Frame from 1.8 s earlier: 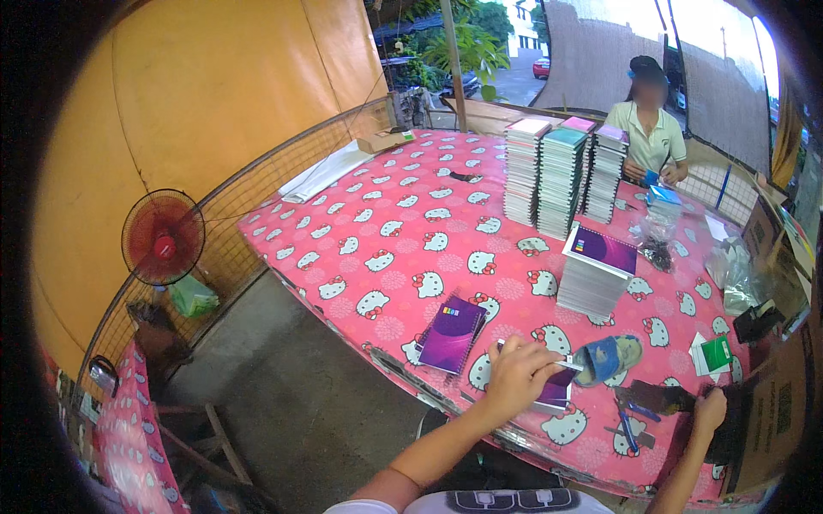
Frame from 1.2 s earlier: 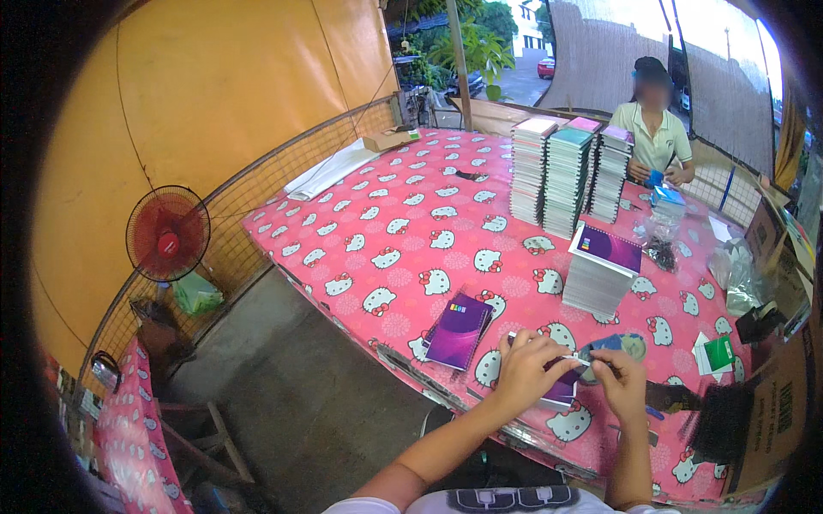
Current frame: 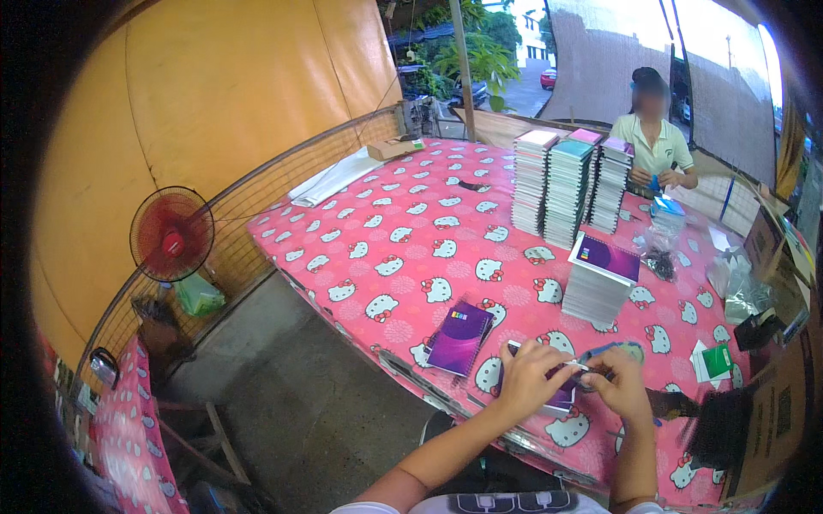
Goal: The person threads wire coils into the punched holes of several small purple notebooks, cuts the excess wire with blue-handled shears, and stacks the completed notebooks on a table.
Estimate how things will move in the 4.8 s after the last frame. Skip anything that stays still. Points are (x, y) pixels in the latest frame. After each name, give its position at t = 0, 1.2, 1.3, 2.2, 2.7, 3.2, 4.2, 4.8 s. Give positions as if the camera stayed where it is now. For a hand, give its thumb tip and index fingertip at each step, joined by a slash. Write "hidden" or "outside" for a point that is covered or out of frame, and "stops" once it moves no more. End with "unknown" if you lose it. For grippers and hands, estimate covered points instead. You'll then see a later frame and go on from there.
blue and green slipper: (615, 352) (614, 362) (613, 363) (630, 331) (573, 331) (614, 350) stops
blue-handled shears: (639, 414) (639, 414) (639, 414) (639, 414) (639, 414) (631, 415) (557, 411) (635, 414)
small purple notebook: (556, 373) (543, 371) (543, 373) (552, 367) (553, 369) (543, 333) (545, 359) (451, 333)
black wire coil: (589, 369) (602, 384) (602, 384) (575, 361) (561, 358) (564, 333) (560, 358) (443, 314)
left hand: (573, 368)/(568, 359) (557, 374)/(557, 361) (559, 374)/(558, 361) (546, 361)/(540, 341) (526, 357)/(523, 337) (532, 368)/(532, 361) (531, 376)/(530, 374) (421, 328)/(412, 332)
right hand: (586, 374)/(590, 368) (627, 360)/(631, 342) (633, 363)/(636, 344) (611, 354)/(609, 329) (595, 347)/(592, 325) (624, 423)/(643, 396) (560, 402)/(546, 406) (598, 404)/(612, 380)

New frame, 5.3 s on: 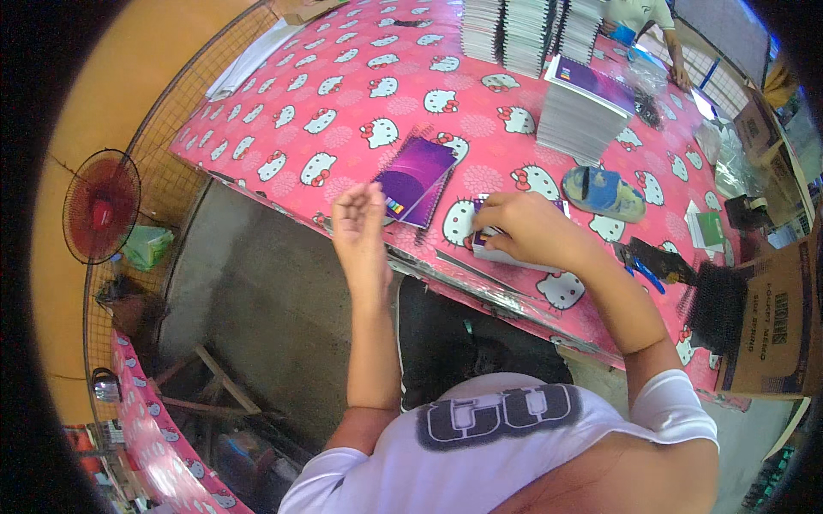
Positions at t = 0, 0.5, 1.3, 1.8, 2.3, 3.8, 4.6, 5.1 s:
small purple notebook: (495, 227) (529, 212) (542, 226) (545, 229) (564, 233) (572, 224) (577, 225) (576, 235)
left hand: (378, 194)/(367, 185) (486, 195)/(478, 176) (517, 226)/(511, 195) (527, 226)/(518, 197) (556, 220)/(551, 213) (555, 223)/(542, 211) (555, 221)/(545, 208) (543, 226)/(540, 209)
right hand: (494, 245)/(483, 230) (515, 251)/(507, 214) (542, 237)/(556, 218) (542, 236)/(554, 220) (693, 261)/(706, 262) (574, 222)/(571, 215) (578, 223)/(581, 209) (565, 227)/(573, 216)

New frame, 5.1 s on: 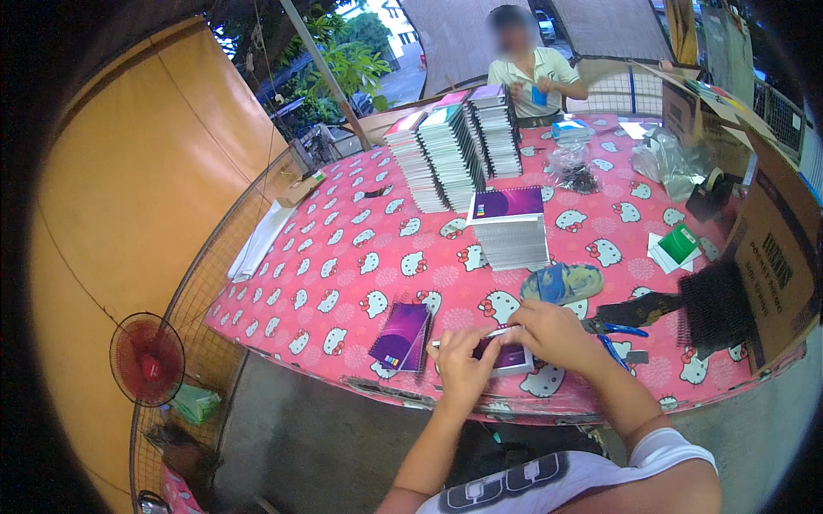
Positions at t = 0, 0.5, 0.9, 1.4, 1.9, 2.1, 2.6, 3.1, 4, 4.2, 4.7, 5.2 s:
blue and green slipper: (562, 283) (562, 283) (549, 269) (529, 286) (502, 281) (525, 264) (554, 279) stops
blue-handled shears: (611, 338) (611, 338) (611, 338) (611, 338) (611, 338) (611, 338) (611, 338) (611, 338) (515, 366) (515, 367) (590, 335) (592, 338)
small purple notebook: (491, 346) (482, 345) (490, 339) (498, 337) (489, 337) (490, 335) (488, 335) (488, 335) (481, 330) (483, 330) (394, 326) (398, 329)
small purple notebook: hidden hidden hidden hidden (491, 358) (491, 358) (491, 358) (491, 358) (491, 358) (491, 358) (491, 358) (503, 341)
black wire coil: (527, 326) (516, 332) (562, 312) (525, 323) (493, 323) (497, 320) (497, 319) (493, 320) (498, 324) (500, 327) (393, 307) (411, 327)
left hand: (498, 341)/(491, 330) (493, 340)/(486, 333) (504, 335)/(494, 321) (488, 329)/(473, 314) (456, 341)/(446, 322) (458, 339)/(447, 318) (453, 341)/(442, 326) (456, 340)/(445, 327) (491, 354)/(479, 353) (493, 356)/(484, 355) (349, 317)/(347, 312) (430, 311)/(429, 293)
right hand: (510, 336)/(516, 324) (510, 329)/(506, 317) (575, 292)/(573, 265) (550, 293)/(536, 267) (522, 301)/(505, 284) (553, 281)/(546, 257) (530, 314)/(536, 304) (537, 321)/(540, 302) (531, 381)/(532, 347) (530, 378)/(529, 353) (593, 343)/(603, 320) (466, 370)/(455, 366)

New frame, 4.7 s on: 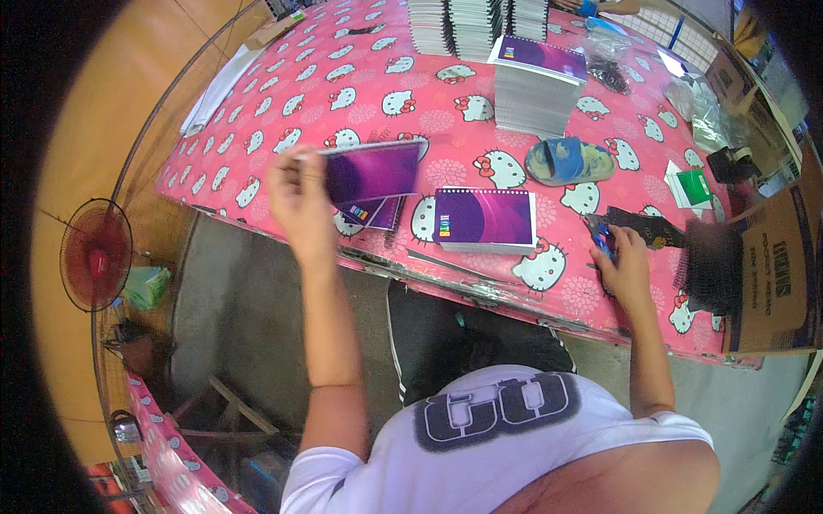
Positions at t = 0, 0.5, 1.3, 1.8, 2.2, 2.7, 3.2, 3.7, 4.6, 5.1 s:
small purple notebook: (484, 217) (495, 213) (478, 232) (476, 194) (477, 210) (503, 212) (494, 211) stops
black wire coil: (370, 145) (382, 177) (390, 178) stops
black wire coil: hidden hidden hidden hidden hidden hidden (688, 211) (558, 202) (547, 208) (532, 206)
left hand: (310, 153)/(308, 146) (411, 160)/(413, 139) (374, 179)/(383, 166) (446, 187)/(436, 160) (457, 216)/(428, 170) (499, 208)/(493, 199) (507, 209)/(499, 192) (511, 215)/(502, 198) stops
right hand: (597, 246)/(611, 224) (450, 240)/(437, 232) (457, 236)/(440, 226) (493, 217)/(491, 187) (502, 222)/(511, 192) (665, 212)/(679, 216) (676, 210)/(680, 202) (554, 208)/(553, 193) (531, 219)/(536, 197) (521, 216)/(527, 200)

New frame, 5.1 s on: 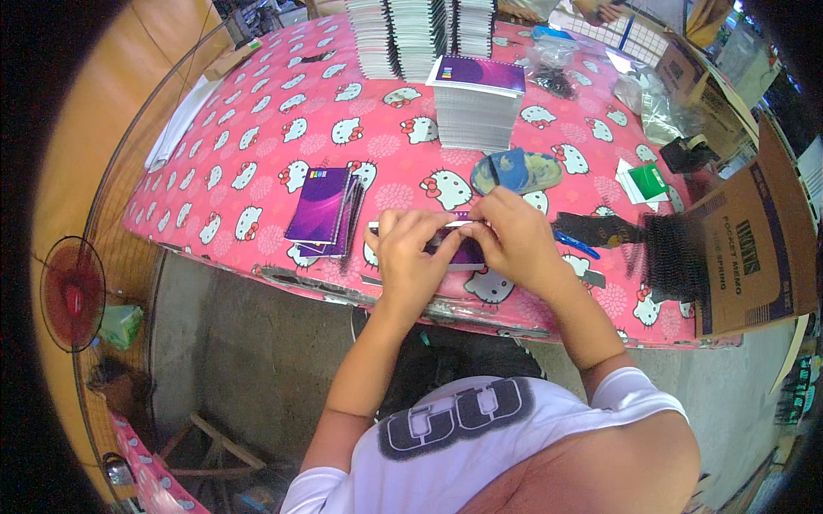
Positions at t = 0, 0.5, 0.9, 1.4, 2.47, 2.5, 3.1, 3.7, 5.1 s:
blue and green slipper: (516, 171) (532, 146) (485, 184) (461, 166) (503, 173) stops
blue-handled shears: (574, 243) (574, 243) (574, 243) (574, 243) (481, 267) (481, 268) (574, 233) (581, 241) (581, 241)
small purple notebook: (442, 236) (454, 231) (456, 231) (444, 231) (433, 223) (434, 223) (313, 181) (315, 191) (315, 191)
small purple notebook: hidden hidden hidden hidden (467, 231) (467, 231) (467, 231) (433, 238) (431, 232)
black wire coil: (478, 222) (505, 223) (470, 221) (446, 217) (454, 218) (454, 219) (291, 166) (293, 193) (293, 193)
left hand: (461, 235)/(450, 220) (467, 230)/(450, 210) (446, 226)/(432, 202) (398, 227)/(389, 206) (442, 251)/(436, 239) (441, 251)/(436, 239) (284, 198)/(280, 211) (294, 221)/(285, 215) (409, 241)/(385, 196)
right hand: (469, 233)/(474, 217) (542, 178)/(545, 148) (516, 196)/(507, 166) (476, 195)/(457, 164) (484, 288)/(486, 249) (483, 288)/(484, 250) (572, 239)/(581, 221) (408, 263)/(396, 255) (449, 239)/(459, 219)

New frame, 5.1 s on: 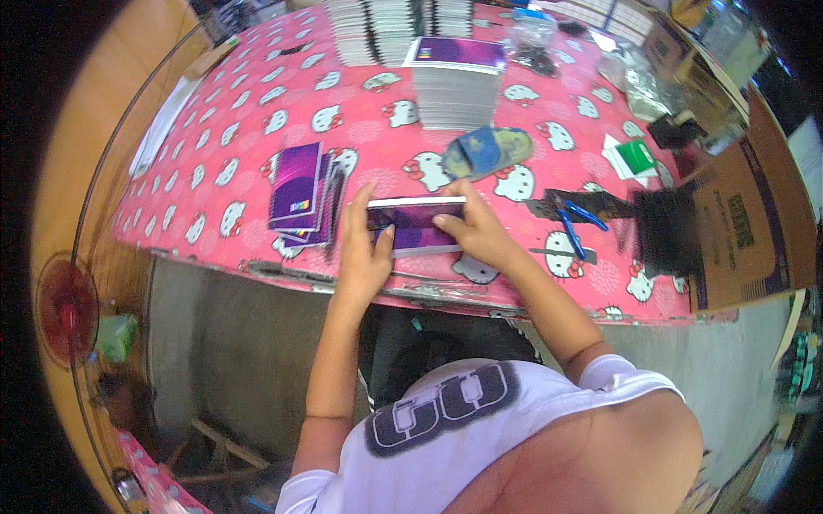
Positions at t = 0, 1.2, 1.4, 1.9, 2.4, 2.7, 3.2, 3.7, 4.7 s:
blue and green slipper: (487, 152) (487, 152) (487, 152) (487, 152) (489, 150) (517, 128) (504, 140) (432, 160) (470, 158)
blue-handled shears: (572, 218) (572, 218) (572, 218) (572, 218) (572, 218) (572, 218) (572, 218) (545, 236) (491, 269)
small purple notebook: (415, 213) (430, 209) (428, 210) (420, 213) (430, 216) (437, 213) (432, 212) (429, 213) (420, 209)
black wire coil: hidden (484, 193) (478, 199) (461, 199) (494, 200) (476, 199) (453, 195) (440, 197) (439, 210)
left hand: (394, 224)/(367, 179) (448, 206)/(436, 195) (444, 206)/(433, 193) (441, 212)/(433, 194) (443, 215)/(434, 192) (451, 206)/(435, 182) (418, 202)/(403, 179) (394, 204)/(381, 183) (437, 235)/(425, 224)
right hand: (435, 220)/(445, 200) (478, 202)/(470, 190) (469, 200)/(468, 186) (454, 204)/(464, 190) (503, 157)/(509, 135) (514, 160)/(514, 134) (497, 169)/(487, 139) (462, 163)/(453, 138) (492, 275)/(492, 242)

